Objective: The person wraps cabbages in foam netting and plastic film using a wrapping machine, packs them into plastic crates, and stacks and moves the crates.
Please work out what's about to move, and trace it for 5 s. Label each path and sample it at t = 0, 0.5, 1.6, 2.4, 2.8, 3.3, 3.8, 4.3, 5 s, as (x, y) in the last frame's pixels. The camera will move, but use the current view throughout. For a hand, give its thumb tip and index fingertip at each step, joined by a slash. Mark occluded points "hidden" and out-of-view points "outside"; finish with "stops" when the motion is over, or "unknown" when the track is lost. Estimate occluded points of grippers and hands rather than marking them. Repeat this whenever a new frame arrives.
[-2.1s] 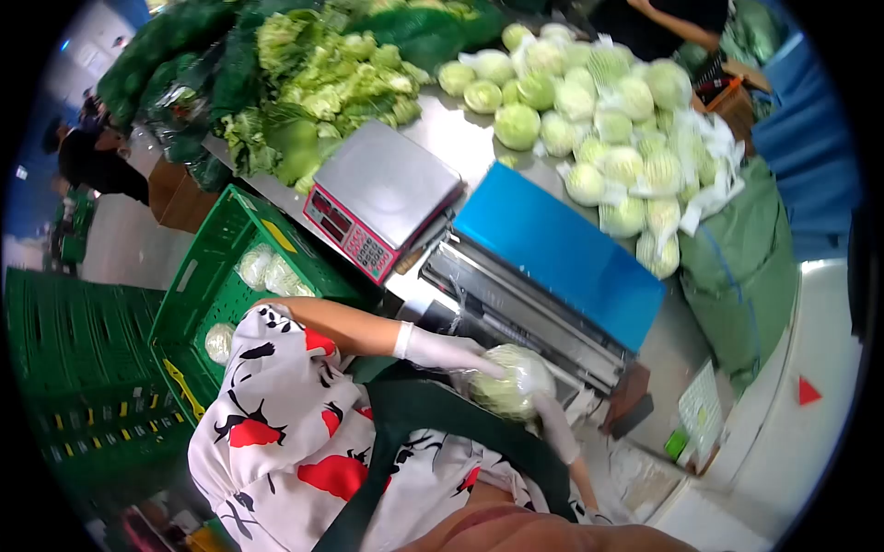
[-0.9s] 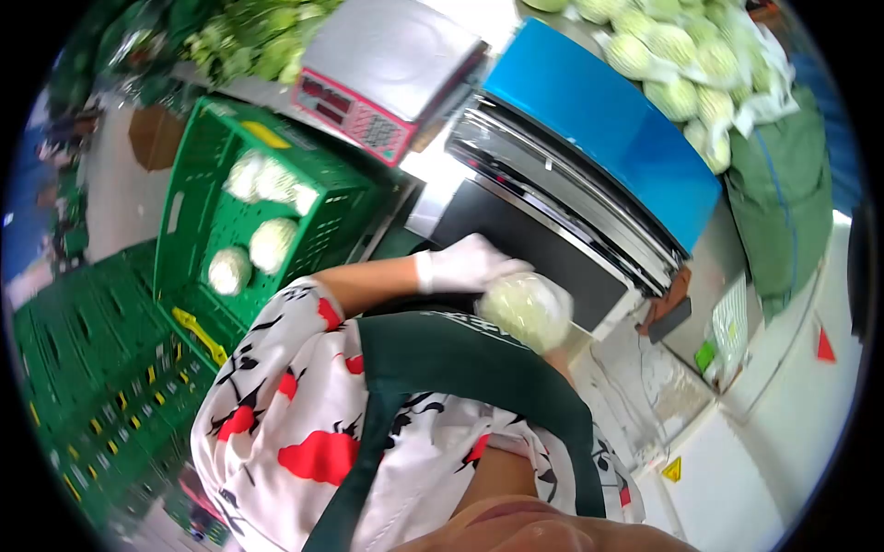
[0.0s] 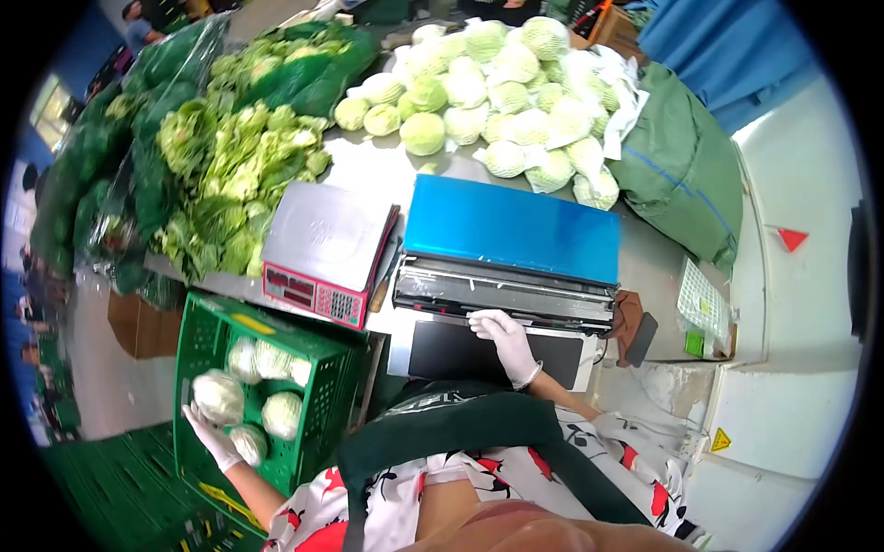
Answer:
cabbage in white foam net: (506, 159) (506, 159) (322, 217) (231, 340) (201, 384) (348, 254) (507, 221) (492, 227) (502, 229)
cabbage in white foam net: (568, 120) (568, 120) (571, 118) (329, 210) (338, 221) (413, 218) (555, 229) (559, 236) (555, 240)
left hand: (185, 408)/(195, 396) (471, 144)/(464, 145) (318, 212)/(314, 206) (205, 359)/(211, 331) (182, 413)/(185, 380) (357, 269)/(323, 239) (521, 239)/(488, 198) (481, 246)/(461, 214) (501, 255)/(469, 211)
right hand: (485, 320)/(473, 317) (542, 236)/(530, 235) (562, 110)/(588, 119) (324, 236)/(344, 181) (326, 220)/(341, 164) (407, 216)/(412, 189) (544, 233)/(581, 209) (588, 251)/(604, 237) (560, 245)/(581, 221)

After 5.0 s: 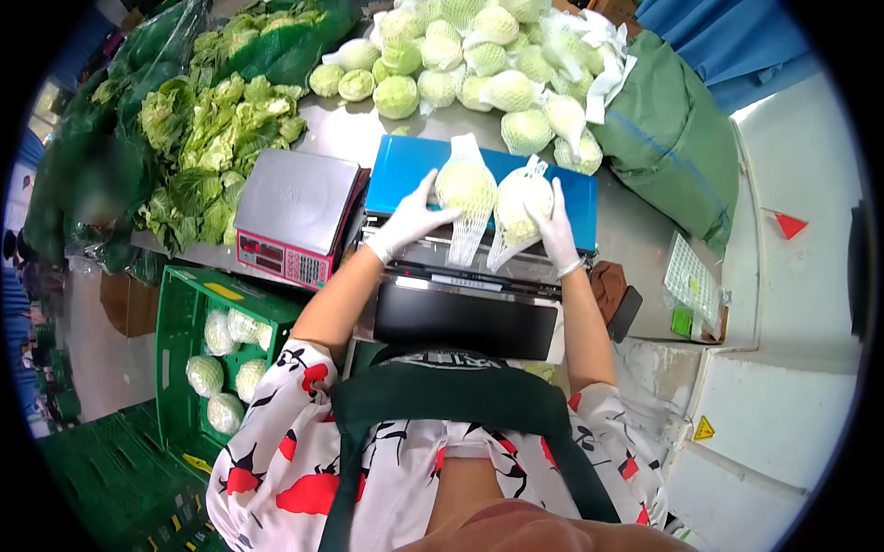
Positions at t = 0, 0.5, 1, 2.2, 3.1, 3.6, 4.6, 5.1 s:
cabbage in white foam net: (466, 188) (465, 188) (465, 188) (464, 198) (440, 318) (380, 338) (404, 355) (406, 356)
cabbage in white foam net: (525, 201) (527, 205) (527, 205) (525, 218) (495, 327) (437, 336) (462, 356) (471, 359)
clear plastic film sheet: hidden (470, 259) (460, 259) (487, 237) (466, 317) (409, 335) (433, 354) (434, 357)
left hand: (461, 214)/(431, 170) (390, 243)/(363, 209) (402, 237)/(400, 217) (453, 201)/(457, 193) (402, 340)/(411, 320) (350, 317)/(364, 312) (357, 350)/(368, 354) (391, 325)/(406, 320)
right hand: (527, 205)/(553, 182) (560, 264)/(591, 259) (543, 262)/(550, 255) (535, 218)/(528, 210) (511, 357)/(517, 345) (558, 353)/(544, 358) (511, 364)/(515, 372) (454, 343)/(451, 334)

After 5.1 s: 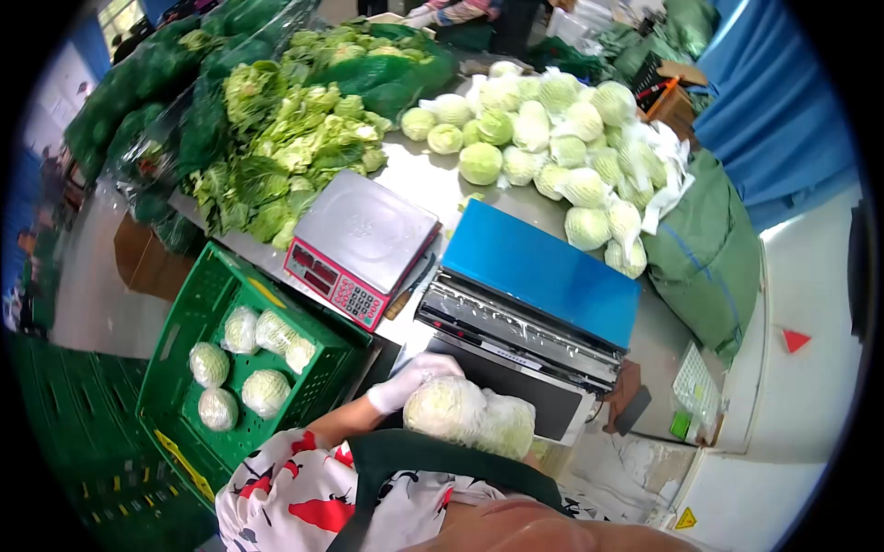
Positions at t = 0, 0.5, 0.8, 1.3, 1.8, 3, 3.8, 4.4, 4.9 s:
cabbage in white foam net: (445, 410) (369, 358) (197, 373) (211, 442) stops
cabbage in white foam net: (503, 425) (411, 392) (187, 428) (214, 457) hidden hidden hidden hidden hidden
round green cabbage: (481, 163) (481, 163) (481, 163) (481, 163) (481, 163) (481, 163) (479, 162) (459, 161) (459, 161)
clear plastic film sheet: (472, 417) (388, 374) (172, 415) (204, 449) hidden hidden hidden hidden hidden
left hand: (449, 378)/(462, 377) (307, 345)/(331, 321) (190, 398)/(202, 373) (213, 439)/(202, 433) (274, 235)/(249, 210) (376, 139)/(365, 135) (490, 174)/(467, 145) (550, 179)/(558, 147) (591, 194)/(584, 168)
right hand: (488, 407)/(487, 399) (441, 347)/(410, 348) (287, 415)/(280, 369) (330, 390)/(332, 377) (473, 344)/(472, 332) (554, 247)/(565, 234) stops

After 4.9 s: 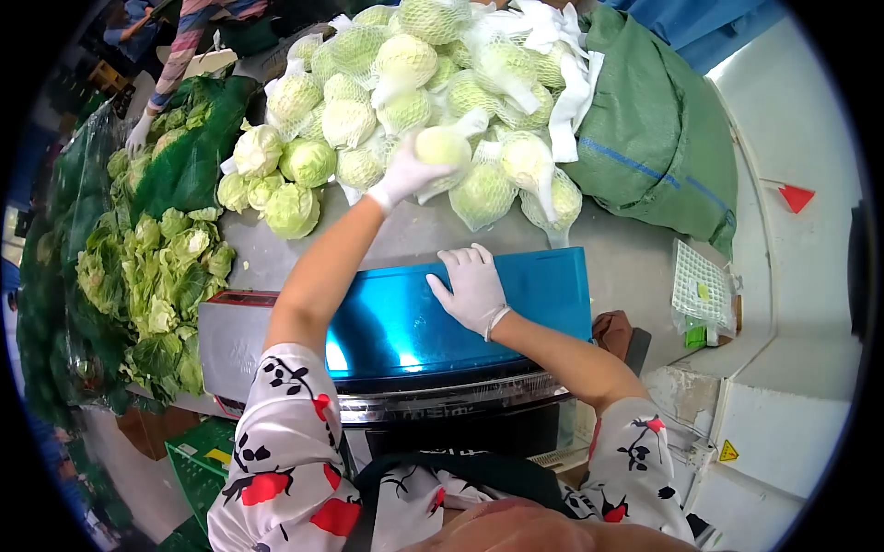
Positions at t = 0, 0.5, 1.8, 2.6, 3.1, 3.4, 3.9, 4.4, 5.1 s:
cabbage in white foam net: (442, 152) (230, 340) (226, 339) (177, 485) (185, 494) (227, 428) (402, 345) (406, 363) (406, 363)
cabbage in white foam net: (408, 158) (408, 158) (360, 200) (236, 374) (238, 362) (280, 356) (471, 336) (486, 357) (486, 357)
left hand: (454, 167)/(430, 130) (244, 353)/(200, 331) (238, 357)/(199, 329) (173, 513)/(167, 483) (194, 526)/(185, 494) (231, 459)/(211, 421) (432, 390)/(373, 331) (352, 444)/(321, 403) (344, 492)/(353, 481)
right hand: (433, 277)/(446, 254) (431, 279)/(442, 254) (372, 170)/(358, 174) (221, 386)/(234, 312) (229, 375)/(227, 327) (281, 369)/(280, 321) (454, 368)/(501, 311) (544, 376)/(582, 347) (561, 461)/(552, 458)

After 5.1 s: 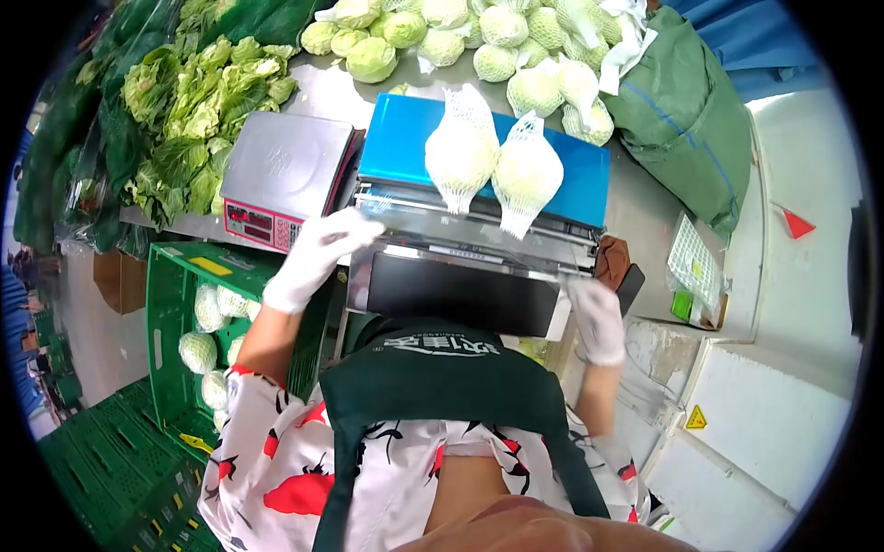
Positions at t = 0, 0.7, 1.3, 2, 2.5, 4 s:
cabbage in white foam net: (461, 153) (470, 124) (441, 293) (440, 281) (430, 331) (195, 417)
cabbage in white foam net: (526, 172) (527, 144) (498, 307) (499, 297) (482, 344) (218, 435)
clear plastic film sheet: (470, 246) (492, 170) (468, 289) (469, 287) (454, 335) (179, 447)
left hand: (367, 242)/(380, 232) (461, 160)/(449, 104) (427, 284)/(438, 304) (386, 286)/(396, 267) (414, 324)/(424, 328) (222, 397)/(216, 408)
right hand: (576, 290)/(566, 290) (527, 176)/(541, 131) (516, 312)/(496, 315) (538, 319)/(535, 320) (496, 335)/(484, 340) (238, 376)/(238, 367)

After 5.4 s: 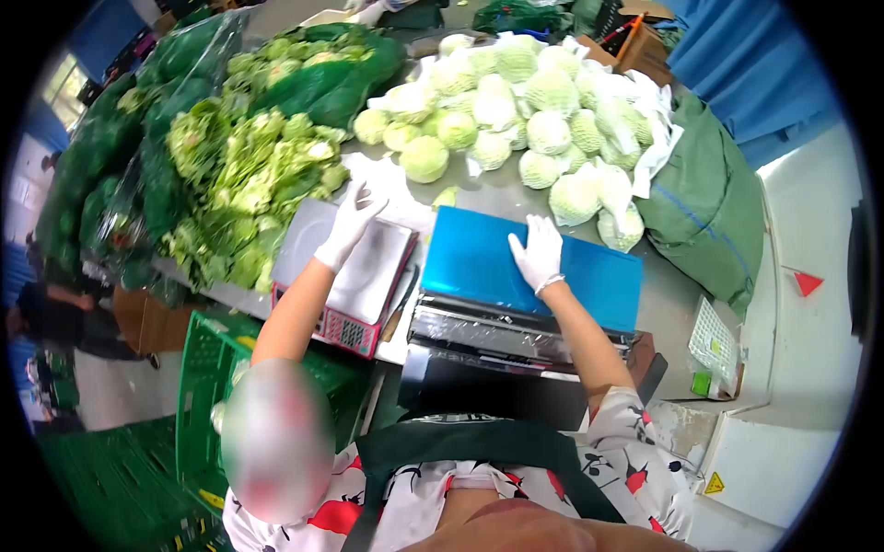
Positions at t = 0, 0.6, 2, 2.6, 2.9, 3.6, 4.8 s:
round green cabbage: (424, 159) (420, 164) (554, 268) (554, 268) (554, 268) (542, 257) (561, 287)
white foam net sleeve: hidden hidden (599, 397) (552, 416) (576, 388) (537, 238) (568, 273)
left hand: (385, 202)/(363, 178) (420, 150)/(406, 154) (569, 369)/(561, 301) (519, 366)/(541, 365) (537, 387)/(552, 393) (492, 213)/(508, 217) (489, 299)/(472, 268)
right hand: (513, 235)/(532, 215) (617, 180)/(626, 181) (564, 331)/(560, 319) (585, 412)/(562, 409) (632, 376)/(612, 366) (584, 222)/(570, 238) (602, 300)/(619, 284)

